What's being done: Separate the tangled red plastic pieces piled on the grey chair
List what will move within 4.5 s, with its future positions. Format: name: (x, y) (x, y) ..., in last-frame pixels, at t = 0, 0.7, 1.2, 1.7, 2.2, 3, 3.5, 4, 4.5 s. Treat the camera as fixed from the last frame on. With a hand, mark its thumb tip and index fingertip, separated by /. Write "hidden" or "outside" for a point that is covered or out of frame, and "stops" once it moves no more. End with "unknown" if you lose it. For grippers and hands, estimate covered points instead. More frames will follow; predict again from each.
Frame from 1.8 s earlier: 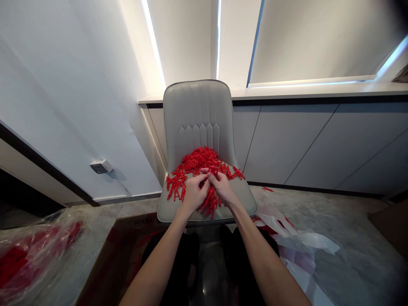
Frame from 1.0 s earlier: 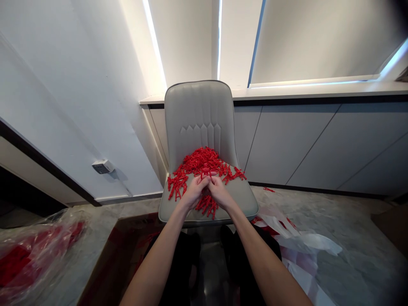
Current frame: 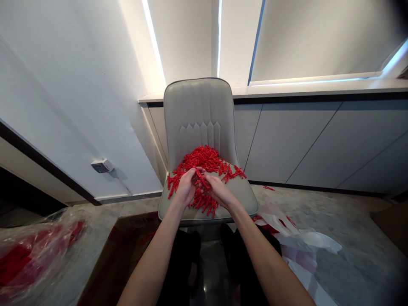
left hand: (197, 169)/(202, 170) (201, 170)/(205, 168) (211, 178)/(212, 178) (212, 178)/(207, 184) (200, 167)/(206, 172) (198, 166)/(204, 173) (214, 176)/(210, 181) (199, 166)/(205, 171) (209, 173)/(212, 177)
right hand: (202, 174)/(197, 181) (200, 175)/(198, 180) (201, 174)/(199, 182) (201, 176)/(200, 183) (204, 171)/(203, 185) (201, 173)/(201, 184) (202, 176)/(204, 181) (198, 177)/(199, 188) (202, 175)/(204, 187)

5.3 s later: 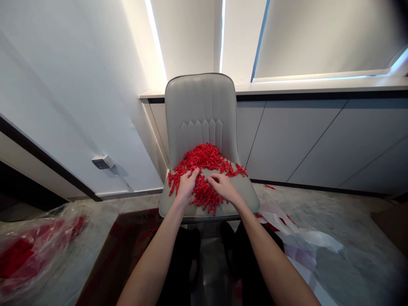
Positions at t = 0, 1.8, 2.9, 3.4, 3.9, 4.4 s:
left hand: (201, 168)/(202, 173) (186, 176)/(188, 178) (194, 178)/(196, 180) (197, 179)/(198, 180) (195, 179)/(197, 180) (189, 174)/(193, 174)
right hand: (207, 178)/(208, 185) (239, 166)/(245, 165) (226, 174)/(225, 173) (225, 173)/(221, 170) (223, 172)/(224, 170) (227, 167)/(223, 165)

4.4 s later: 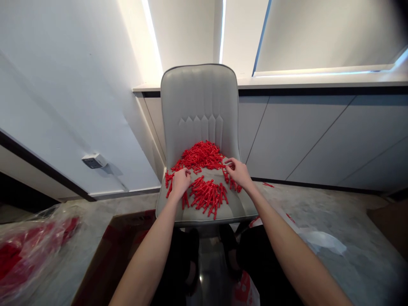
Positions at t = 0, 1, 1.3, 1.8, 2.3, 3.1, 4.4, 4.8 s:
small bunch of red plastic pieces: hidden (223, 167) (219, 166) (211, 167) (210, 167) (213, 167) stops
left hand: (187, 174)/(191, 174) (192, 170)/(193, 169) (196, 163)/(196, 161) (204, 167)/(206, 164) (206, 168)/(208, 168) (208, 171)/(210, 172) (210, 172)/(212, 173) (211, 171)/(213, 171)
right hand: (228, 167)/(224, 165) (232, 168)/(231, 166) (228, 168)/(227, 165) (219, 168)/(216, 168) (216, 167)/(213, 167) stops

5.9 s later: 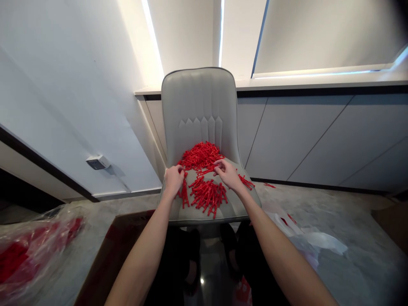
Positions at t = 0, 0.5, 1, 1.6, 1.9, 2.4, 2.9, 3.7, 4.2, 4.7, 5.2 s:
left hand: (185, 170)/(187, 170) (183, 176)/(184, 178) (184, 166)/(185, 166) (200, 169)/(196, 168) (203, 169)/(203, 168) (204, 173)/(204, 172) (206, 177)/(205, 174) (207, 182)/(206, 178) (207, 180)/(208, 176) stops

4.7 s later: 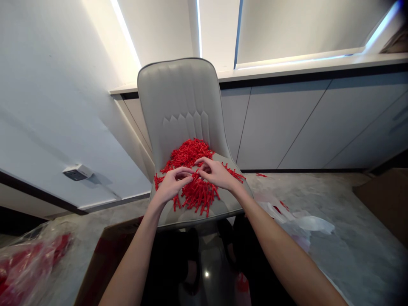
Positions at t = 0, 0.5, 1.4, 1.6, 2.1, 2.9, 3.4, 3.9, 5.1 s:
small bunch of red plastic pieces: (195, 174) (196, 174) (194, 171) (193, 169) (192, 166) stops
left hand: (194, 178)/(195, 174) (194, 177)/(196, 174) (192, 174)/(193, 171) (190, 173)/(192, 167) (190, 171)/(191, 166) (189, 166)/(188, 162) (190, 167)/(190, 164) (188, 168)/(188, 162) (188, 169)/(191, 164)
right hand: (199, 173)/(195, 167) (200, 172)/(195, 167) (197, 167)/(194, 167) (196, 166)/(191, 165) stops

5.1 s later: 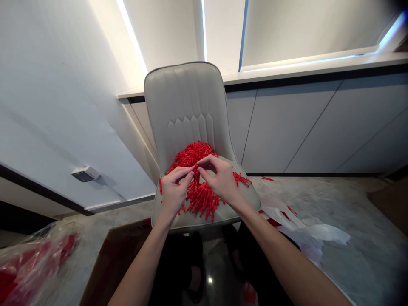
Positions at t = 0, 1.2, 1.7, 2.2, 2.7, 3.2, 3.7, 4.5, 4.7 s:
left hand: (194, 173)/(197, 167) (197, 177)/(200, 172) (202, 177)/(203, 172) (203, 178)/(204, 176) (197, 176)/(197, 172) (196, 176)/(198, 172) (193, 176)/(196, 173) (189, 175)/(191, 173) (189, 175)/(192, 174)

